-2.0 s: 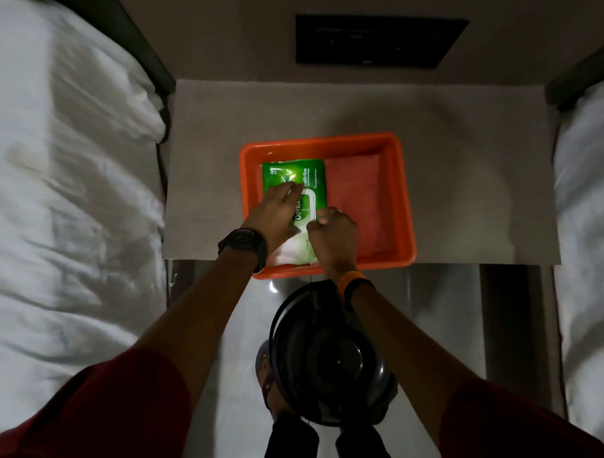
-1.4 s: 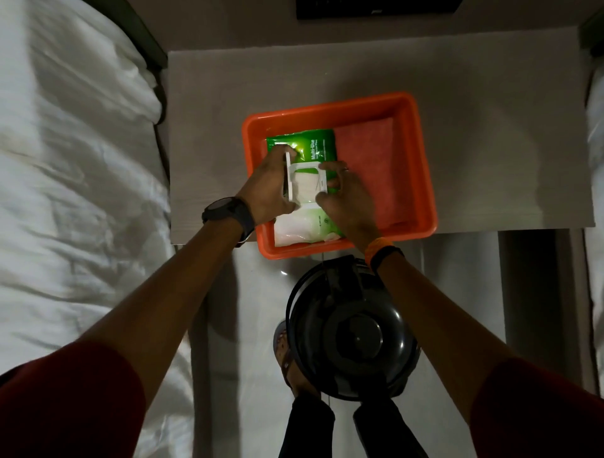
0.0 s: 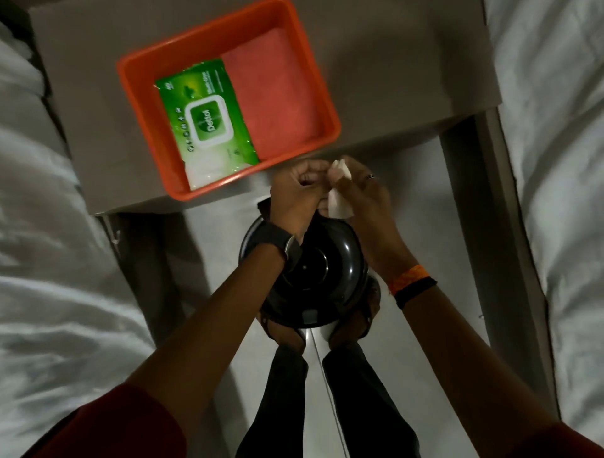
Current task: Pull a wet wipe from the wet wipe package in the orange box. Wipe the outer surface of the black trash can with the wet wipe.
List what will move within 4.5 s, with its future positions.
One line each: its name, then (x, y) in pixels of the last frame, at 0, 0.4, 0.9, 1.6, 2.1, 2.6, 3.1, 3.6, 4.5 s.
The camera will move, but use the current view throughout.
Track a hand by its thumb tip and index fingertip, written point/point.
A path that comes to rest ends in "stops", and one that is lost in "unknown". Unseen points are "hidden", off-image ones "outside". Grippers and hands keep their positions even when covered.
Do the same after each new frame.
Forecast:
white wet wipe: (339, 189) (383, 202) (397, 226) (372, 228) (331, 237) (330, 251) (334, 255) (341, 241) (361, 249)
black pedal trash can: (304, 268) (304, 268) (291, 273) (312, 265) (311, 264) (311, 265) (303, 281) (299, 280) (298, 265)
left hand: (340, 175)/(338, 174) (351, 192)/(351, 192) (357, 279)/(360, 256) (311, 304)/(318, 283) (311, 306)/(318, 284) (319, 302)/(324, 281) (305, 286)/(306, 266) (301, 276)/(297, 260) (319, 231)/(314, 235)
right hand: (337, 176)/(326, 177) (402, 207)/(397, 201) (401, 235)/(404, 232) (352, 234)/(352, 221) (329, 246)/(320, 230) (331, 275)/(325, 249) (334, 268)/(329, 245) (343, 250)/(337, 233) (366, 255)/(366, 241)

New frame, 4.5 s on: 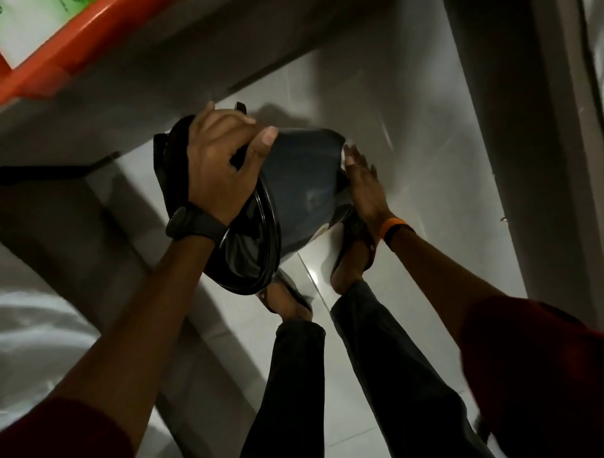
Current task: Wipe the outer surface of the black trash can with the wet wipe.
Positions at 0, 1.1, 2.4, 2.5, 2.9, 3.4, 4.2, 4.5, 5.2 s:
white wet wipe: (345, 157) (347, 143) (323, 180) (321, 187) (354, 138) (290, 183) (330, 172) (367, 143) (364, 156)
black pedal trash can: (260, 194) (272, 197) (273, 221) (274, 216) (268, 187) (254, 183) (271, 193) (279, 193) (283, 198)
left hand: (263, 122)/(262, 136) (332, 175)/(310, 183) (294, 191)/(272, 203) (287, 176)/(262, 194) (276, 146)/(263, 162) (273, 133)/(254, 177) (264, 89)/(234, 134) (312, 124)/(291, 153) (295, 122)/(281, 142)
right hand: (352, 163)/(351, 145) (346, 145)/(346, 134) (324, 197)/(316, 174) (319, 216)/(309, 196) (346, 151)/(352, 132) (287, 223)/(285, 180) (320, 207)/(320, 171) (361, 147)/(360, 137) (354, 170)/(359, 154)

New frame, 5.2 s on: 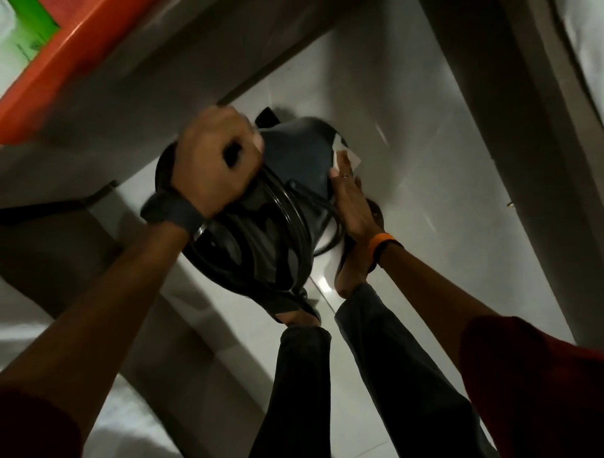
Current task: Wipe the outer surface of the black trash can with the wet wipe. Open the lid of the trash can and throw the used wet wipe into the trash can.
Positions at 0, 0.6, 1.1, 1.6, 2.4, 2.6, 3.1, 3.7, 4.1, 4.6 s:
white wet wipe: (344, 158) (320, 170) (280, 189) (297, 196) (348, 176) (347, 85) (320, 78) (352, 176) (369, 188) (259, 218)
black pedal trash can: (257, 210) (248, 218) (261, 212) (259, 202) (239, 165) (236, 177) (258, 169) (250, 175) (234, 185) (228, 182)
left hand: (259, 134)/(248, 156) (313, 221)/(299, 212) (260, 146)/(236, 186) (241, 113)/(227, 165) (336, 222)/(333, 216) (303, 193)/(279, 147) (308, 230)/(335, 191) (260, 251)/(305, 221) (251, 247)/(217, 197) outside
right hand: (335, 173)/(341, 156) (300, 208)/(314, 173) (288, 233)/(275, 198) (297, 246)/(288, 207) (354, 175)/(354, 171) (356, 90)/(350, 88) (319, 71)/(314, 77) (351, 160)/(335, 161) (372, 185)/(376, 184) (276, 219)/(262, 214)

